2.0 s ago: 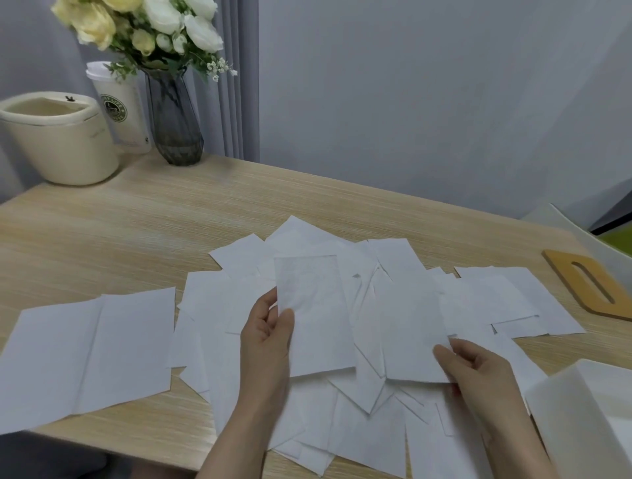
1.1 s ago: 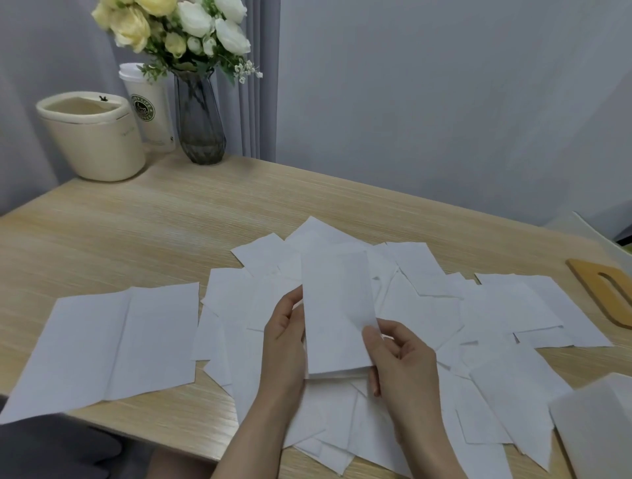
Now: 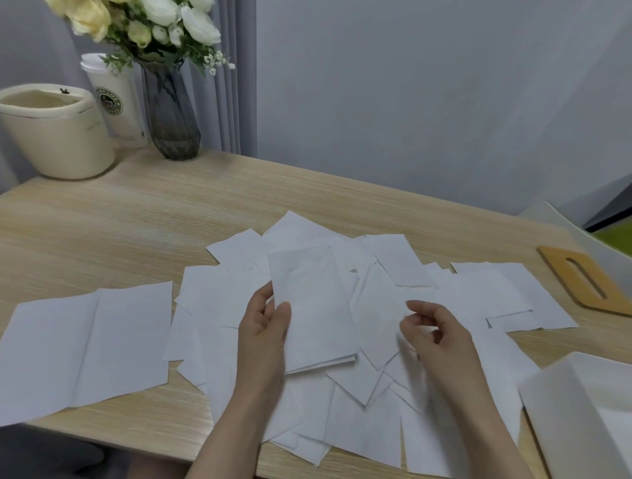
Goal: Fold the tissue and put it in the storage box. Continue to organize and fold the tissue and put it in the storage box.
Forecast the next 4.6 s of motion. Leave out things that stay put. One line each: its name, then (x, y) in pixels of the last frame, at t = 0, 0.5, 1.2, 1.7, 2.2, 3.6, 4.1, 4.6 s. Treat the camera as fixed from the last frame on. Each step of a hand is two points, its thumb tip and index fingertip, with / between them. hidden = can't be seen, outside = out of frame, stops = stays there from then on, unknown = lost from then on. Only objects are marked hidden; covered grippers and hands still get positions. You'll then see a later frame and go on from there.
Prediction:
folded white tissue: (387, 314) (387, 314) (409, 344) (403, 348) (402, 347) (315, 308) (314, 312) hidden
left hand: (287, 304)/(289, 282) (286, 304)/(287, 282) (287, 304)/(290, 282) (288, 304)/(289, 282) (287, 304)/(290, 282) (284, 297)/(292, 279) (276, 291)/(291, 276) (275, 292)/(282, 275)
right hand: (404, 321)/(404, 303) (379, 329)/(406, 296) (435, 345)/(434, 345) (434, 325)/(429, 302) (398, 359)/(424, 342) (346, 325)/(345, 333) (347, 328)/(344, 335) (358, 336)/(382, 297)

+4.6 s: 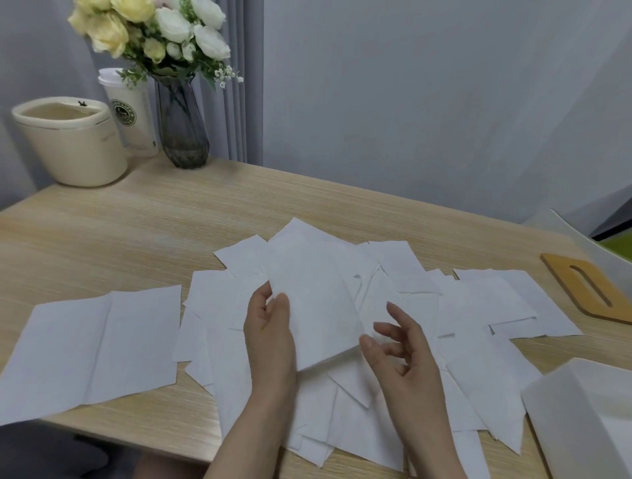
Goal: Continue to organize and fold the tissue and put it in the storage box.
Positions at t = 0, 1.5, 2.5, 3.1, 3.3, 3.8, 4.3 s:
stack of folded white tissues: (314, 308) outside outside outside outside outside hidden
left hand: (281, 296)/(287, 280) outside outside/(621, 442) (580, 402)/(581, 376) (491, 365)/(492, 336) (305, 308)/(314, 279) (265, 311)/(267, 281)
right hand: (361, 340)/(384, 302) outside outside outside (607, 401)/(608, 382) (418, 338)/(419, 315) (318, 299)/(322, 258)

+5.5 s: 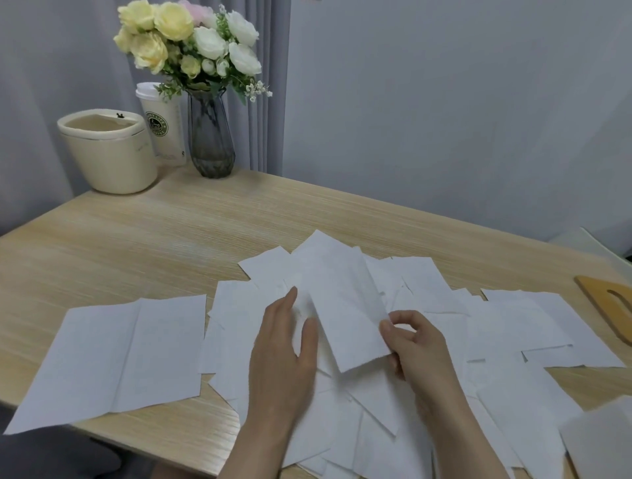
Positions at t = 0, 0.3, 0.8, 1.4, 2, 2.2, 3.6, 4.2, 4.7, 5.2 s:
folded white tissue: (346, 308) (326, 314) (317, 315) (313, 317) (303, 313) (305, 315) (320, 325) stops
folded white tissue: hidden hidden hidden (369, 328) (385, 355) (383, 357) (331, 324) (321, 324) hidden hidden
left hand: (310, 317)/(301, 284) (297, 311)/(285, 285) (294, 319)/(293, 292) (289, 315)/(290, 291) (275, 312)/(282, 305) (278, 314)/(284, 299) (288, 313)/(297, 300) (283, 308)/(297, 299) (299, 317)/(299, 300) (297, 317)/(299, 301)
right hand: (380, 323)/(382, 327) (358, 336)/(357, 337) (351, 336)/(352, 334) (360, 323)/(377, 282) (404, 329)/(405, 297) (396, 344)/(419, 311) (360, 337)/(351, 332) (349, 331)/(342, 331) (405, 332)/(409, 323) (399, 329)/(418, 307)

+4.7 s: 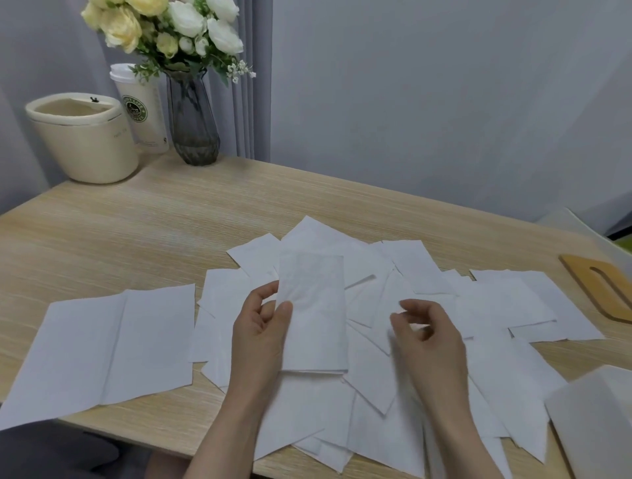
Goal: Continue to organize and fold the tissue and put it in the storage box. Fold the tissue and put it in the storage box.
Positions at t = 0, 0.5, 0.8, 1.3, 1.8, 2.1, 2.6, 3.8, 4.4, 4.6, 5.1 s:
folded white tissue: (313, 312) (312, 312) (312, 313) (312, 314) (311, 312) (295, 310) (312, 311) (337, 307) (374, 317) (363, 305) (399, 332)
folded white tissue: (400, 301) (400, 301) (402, 309) (413, 335) (412, 305) (317, 311) (295, 312) hidden hidden hidden hidden
left hand: (290, 302)/(289, 285) (288, 303)/(290, 287) (288, 303)/(289, 287) (289, 303)/(291, 288) (286, 302)/(288, 287) (280, 300)/(286, 287) (278, 301)/(286, 285) (311, 290)/(316, 270) (370, 305)/(359, 277) (350, 296)/(339, 272) (354, 307)/(346, 265)
right hand: (396, 313)/(399, 304) (390, 311)/(408, 289) (406, 312)/(397, 295) (415, 339)/(413, 318) (437, 312)/(425, 286) (363, 315)/(354, 290) (344, 318)/(324, 295) (361, 312)/(378, 270) (393, 316)/(412, 276) (395, 332)/(428, 285) (436, 330)/(466, 271)

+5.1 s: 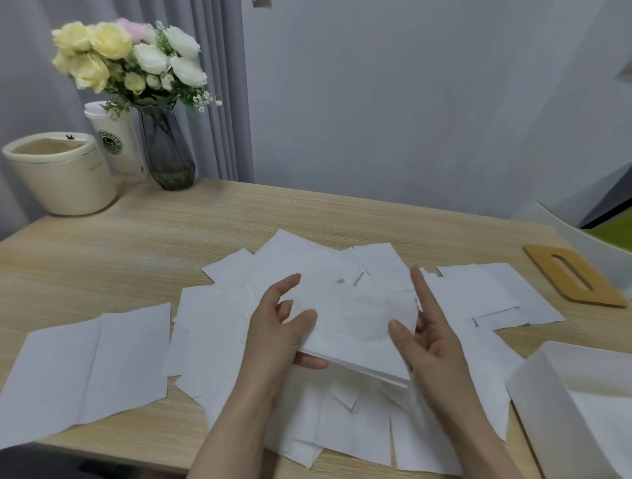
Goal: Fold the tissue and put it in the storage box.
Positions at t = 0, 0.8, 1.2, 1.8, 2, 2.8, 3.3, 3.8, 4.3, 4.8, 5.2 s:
folded white tissue: (355, 328) (547, 349) outside outside outside (602, 415) stops
folded white tissue: hidden (297, 281) (297, 281) (297, 281) (297, 281) (297, 281) (297, 281) (297, 281) (297, 281) (289, 282) (310, 302)
left hand: (315, 309)/(305, 271) (511, 349)/(507, 311) (611, 391)/(596, 350) outside/(614, 408) outside/(613, 412) (526, 374)/(518, 345) (335, 333)/(334, 304) (305, 331)/(301, 298) (273, 326)/(266, 295) (268, 328)/(257, 294) (262, 313)/(254, 290)
right hand: (389, 323)/(409, 266) (599, 363)/(599, 352) outside outside outside (630, 404)/outside (469, 361)/(472, 337) (376, 356)/(373, 324) (314, 300)/(310, 277) (286, 292)/(282, 287) (342, 316)/(323, 313)

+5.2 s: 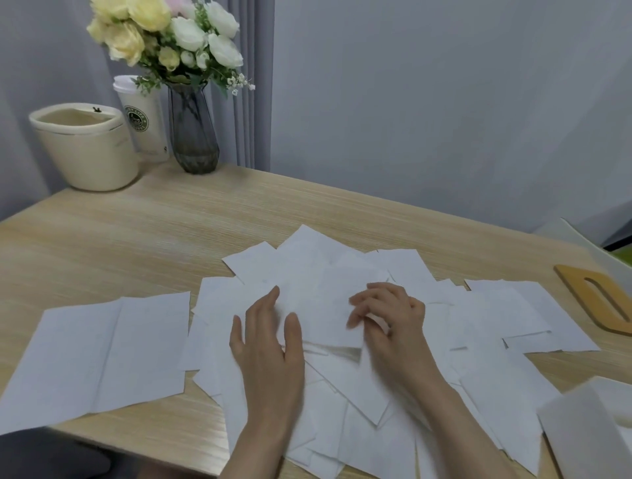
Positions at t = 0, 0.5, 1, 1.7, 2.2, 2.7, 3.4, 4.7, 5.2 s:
folded white tissue: (336, 306) (351, 328) (348, 327) (337, 337) (334, 332) (333, 334) (333, 335) (334, 334) (314, 329)
folded white tissue: (412, 275) (412, 275) (412, 275) (412, 275) (412, 275) (432, 307) (417, 331) (420, 330) (369, 316)
left hand: (290, 315)/(281, 288) (333, 312)/(322, 280) (339, 322)/(322, 293) (323, 331)/(323, 306) (317, 327)/(318, 301) (320, 327)/(319, 302) (321, 327)/(318, 302) (318, 328)/(319, 302) (310, 318)/(312, 297)
right hand: (369, 324)/(351, 320) (374, 352)/(358, 356) (370, 354)/(352, 361) (363, 360)/(347, 362) (407, 311)/(402, 297) (427, 351)/(408, 331) (421, 347)/(447, 318) (429, 338)/(420, 319) (390, 327)/(386, 293)

